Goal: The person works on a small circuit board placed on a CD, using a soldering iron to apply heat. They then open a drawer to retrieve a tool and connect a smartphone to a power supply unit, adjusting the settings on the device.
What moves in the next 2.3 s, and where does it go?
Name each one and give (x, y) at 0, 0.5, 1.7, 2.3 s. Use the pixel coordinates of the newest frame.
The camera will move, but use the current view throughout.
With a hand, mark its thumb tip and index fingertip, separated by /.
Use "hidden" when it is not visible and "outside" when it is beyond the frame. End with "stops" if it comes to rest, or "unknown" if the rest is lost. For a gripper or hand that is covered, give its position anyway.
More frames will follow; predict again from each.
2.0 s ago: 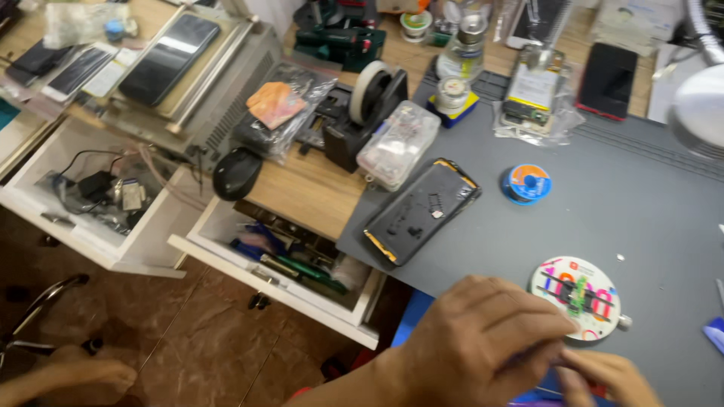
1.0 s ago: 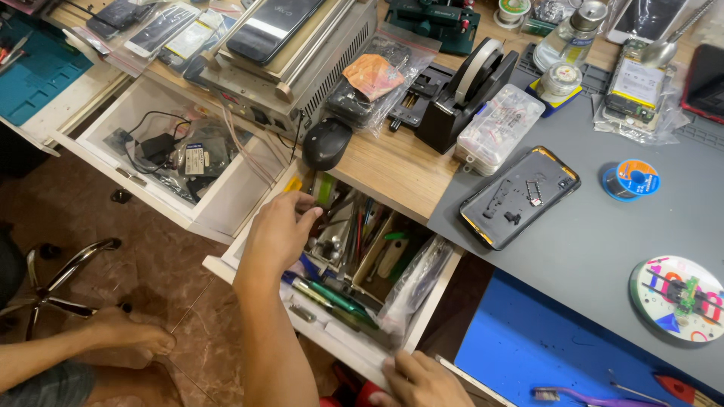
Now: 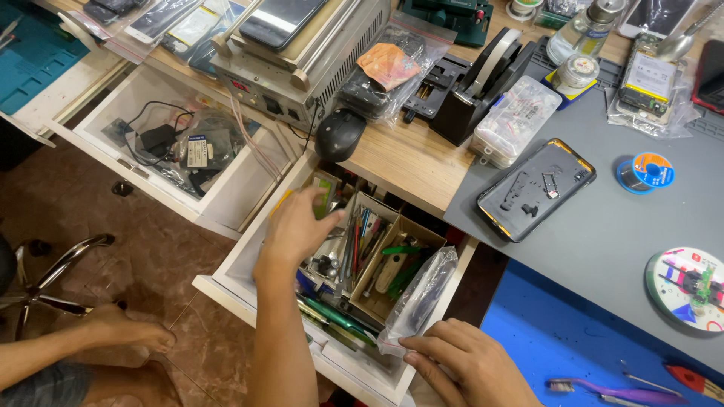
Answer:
white tool drawer: (337, 288) (334, 288) (345, 282) (398, 240)
metal tweezers: hidden hidden (326, 187) (344, 190)
left hand: (343, 215)/(330, 200) (361, 200)/(352, 221) (311, 186)/(308, 191) (319, 191)/(338, 195)
right hand: (409, 363)/(399, 349) (398, 369)/(388, 352) (373, 401)/(378, 391) (561, 349)/(569, 342)

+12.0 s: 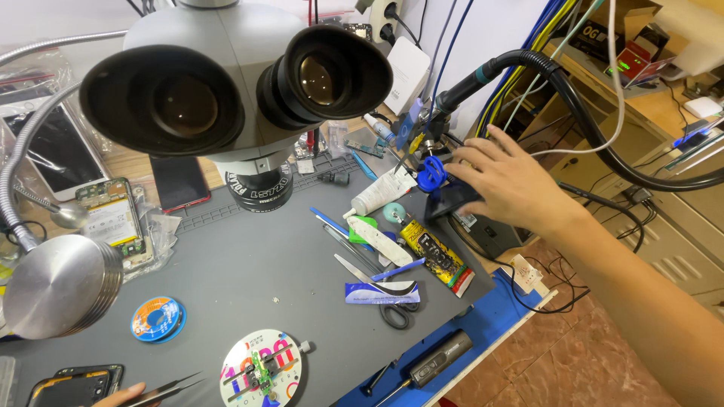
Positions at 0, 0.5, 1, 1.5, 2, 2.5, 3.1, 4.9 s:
metal tweezers: hidden (257, 357) hidden hidden hidden hidden (382, 345) (346, 316)
black smartphone: (452, 198) (452, 198) (457, 188) (447, 193) (439, 179) (453, 221) (442, 287) (409, 267)
white charging cable: (617, 119) (617, 119) (617, 119) (604, 116) (633, 120) (721, 125) (534, 122) (616, 97)
right hand: (462, 217)/(453, 175) (512, 215)/(512, 204) (490, 212)/(487, 202) (475, 207)/(473, 201) (478, 202)/(474, 205) (487, 240)/(469, 232) (480, 248)/(470, 227) (415, 284)/(389, 262)

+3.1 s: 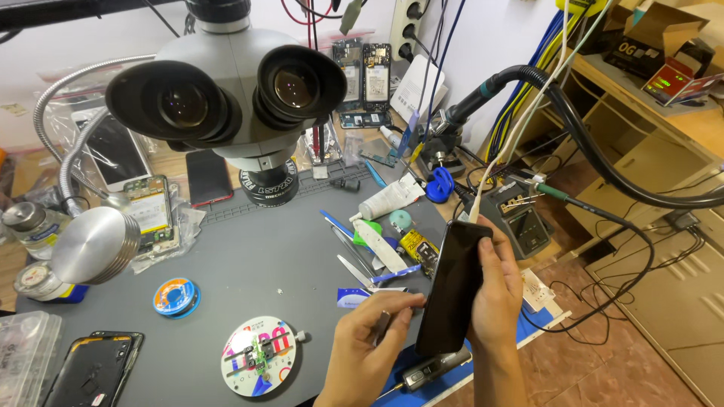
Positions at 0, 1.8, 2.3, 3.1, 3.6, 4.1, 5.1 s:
metal tweezers: (382, 328) (356, 306) (348, 307) (335, 308) (307, 309) (308, 315) (315, 307)
black smartphone: (452, 288) (422, 268) (415, 269) (404, 270) (384, 267) (383, 268) (388, 255)
white charging cable: (523, 119) (585, 91) (612, 82) (669, 62) (614, 65) (563, 84) (555, 77)
left hand: (407, 318)/(425, 308) (394, 311)/(398, 292) unknown
right hand: (487, 247)/(479, 228) (421, 277)/(399, 257) unknown

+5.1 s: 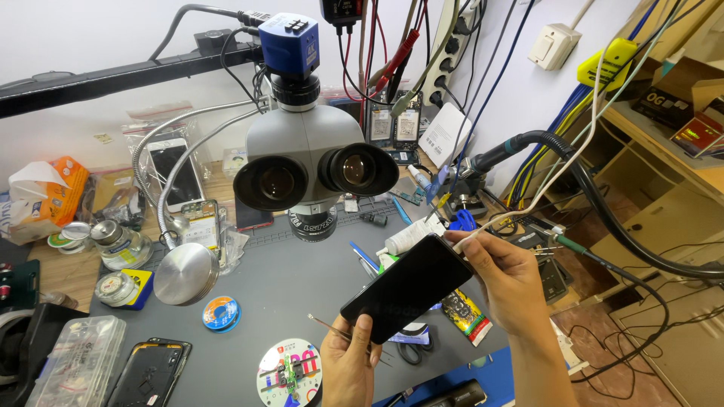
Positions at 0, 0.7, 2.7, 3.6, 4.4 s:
metal tweezers: (339, 333) (341, 330) (332, 321) (324, 334) (321, 335)
black smartphone: (407, 289) (403, 287) (398, 291) (387, 305) (385, 298)
white charging cable: (557, 175) (558, 170) (577, 154) (560, 175) (552, 163)
left hand: (366, 321)/(375, 311) (366, 319)/(366, 314) (364, 320)/(364, 300) (351, 329)/(355, 314) (347, 324)/(351, 314)
right hand: (471, 250)/(454, 253) (465, 245)/(445, 245) (453, 246)/(441, 256) (459, 272)/(443, 269) (451, 268)/(440, 267)

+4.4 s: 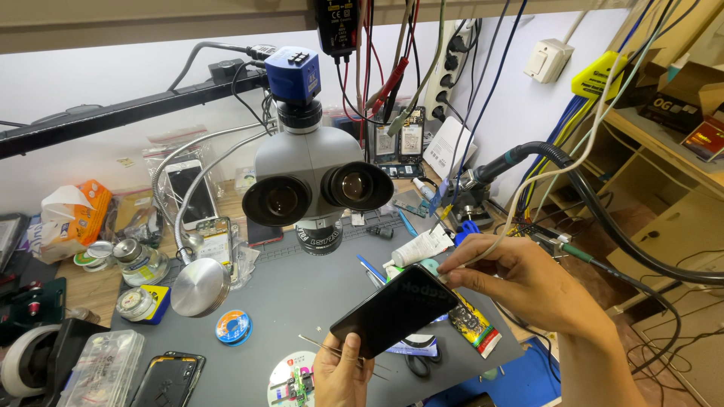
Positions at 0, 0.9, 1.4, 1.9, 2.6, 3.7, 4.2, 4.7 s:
metal tweezers: (330, 349) (340, 328) hidden hidden (356, 360) hidden hidden hidden
black smartphone: (393, 312) (413, 277) (435, 250) (433, 291) (431, 315) (421, 312) (396, 315) (377, 317)
white charging cable: (543, 177) (509, 146) (511, 126) (488, 135) (491, 139) (506, 146) (525, 150) (502, 147)
left hand: (355, 338)/(360, 328) (371, 324)/(376, 305) unknown
right hand: (452, 281)/(441, 280) (420, 285)/(417, 284) (436, 263)/(434, 256) (436, 293)/(429, 288) (437, 316)/(430, 309) (427, 308)/(421, 282) (435, 266)/(417, 269) (443, 257)/(436, 267)

